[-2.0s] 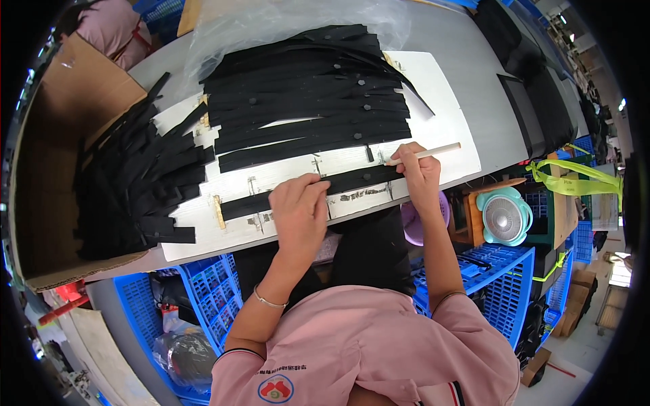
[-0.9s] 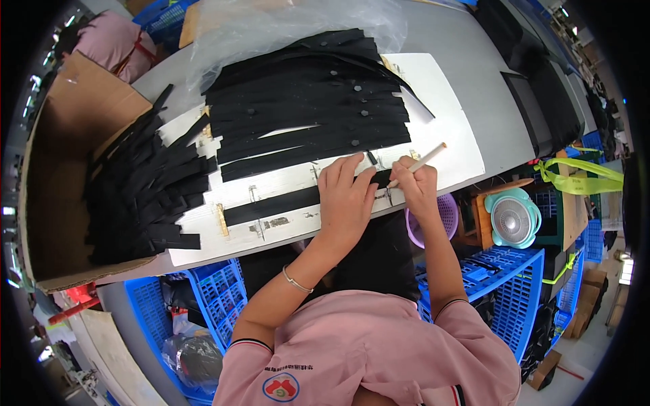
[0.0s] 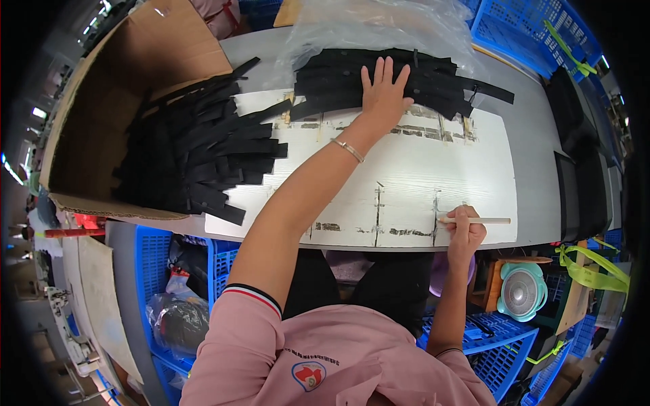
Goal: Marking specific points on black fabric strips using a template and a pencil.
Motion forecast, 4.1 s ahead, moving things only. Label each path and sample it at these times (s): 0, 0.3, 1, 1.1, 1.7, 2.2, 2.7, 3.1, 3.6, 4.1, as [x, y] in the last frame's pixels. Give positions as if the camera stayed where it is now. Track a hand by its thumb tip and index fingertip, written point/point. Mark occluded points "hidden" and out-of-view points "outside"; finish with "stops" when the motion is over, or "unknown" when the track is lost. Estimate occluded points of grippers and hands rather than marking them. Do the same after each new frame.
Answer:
white pencil: [474, 220] [475, 220] [472, 222] [464, 233] [452, 257] [457, 257] [365, 211] [356, 209] [353, 213] [421, 211]
black fabric strip: hidden hidden [273, 194] [299, 203] [374, 214] stops
left hand: [410, 100]/[405, 68] [352, 156]/[356, 124] [331, 194]/[334, 183] [366, 206]/[370, 192] [342, 212]/[346, 200] [316, 239]/[307, 209] [321, 239]/[311, 207] [324, 240]/[312, 209] [323, 240]/[312, 208] [318, 238]/[310, 209]
right hand: [460, 208]/[450, 215] [460, 208]/[450, 216] [457, 205]/[450, 202] [449, 211]/[448, 201] [447, 237]/[454, 220] [455, 235]/[458, 219] [338, 204]/[332, 202] [330, 203]/[327, 201] [327, 211]/[325, 216] [396, 202]/[387, 209]

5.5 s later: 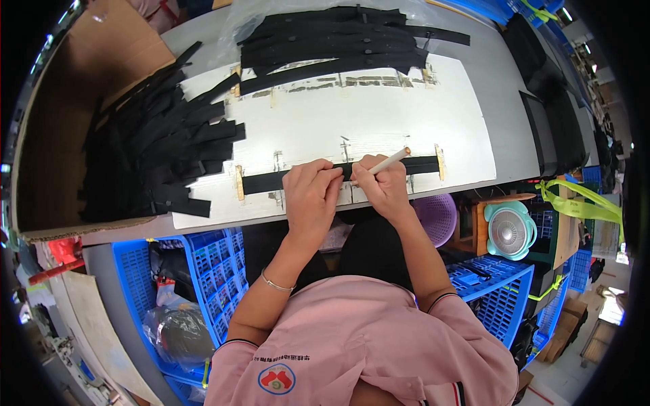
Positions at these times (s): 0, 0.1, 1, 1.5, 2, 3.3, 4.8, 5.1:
white pencil: [382, 165] [405, 167] [439, 159] [434, 161] [454, 164] [431, 175] [395, 186] [328, 163]
black fabric strip: [341, 172] [341, 172] [341, 172] [341, 172] [337, 132] stops
black fabric strip: hidden hidden hidden hidden hidden [296, 178] [334, 173] [334, 173]
left hand: [339, 180]/[338, 172] [336, 180]/[336, 173] [396, 174]/[397, 165] [390, 177]/[393, 162] [374, 156]/[370, 130] [378, 191]/[376, 157] [292, 208]/[275, 181] [299, 206]/[280, 179]
right hand: [360, 167]/[360, 178] [377, 166]/[373, 178] [417, 151]/[410, 160] [417, 160]/[411, 169] [435, 153]/[424, 163] [414, 152]/[419, 133] [370, 167]/[360, 156] [297, 163]/[294, 163]

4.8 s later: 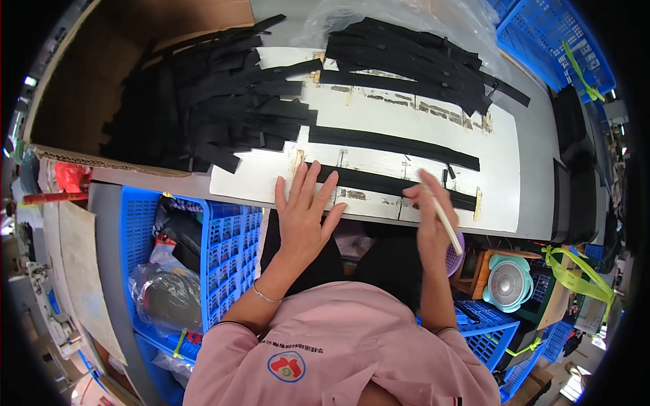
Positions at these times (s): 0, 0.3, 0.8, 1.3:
white pencil: [442, 215] [389, 176] [384, 178] [382, 182]
right hand: [426, 192]/[419, 178] [361, 166]/[356, 165] [356, 168]/[354, 168] [353, 176]/[349, 182]

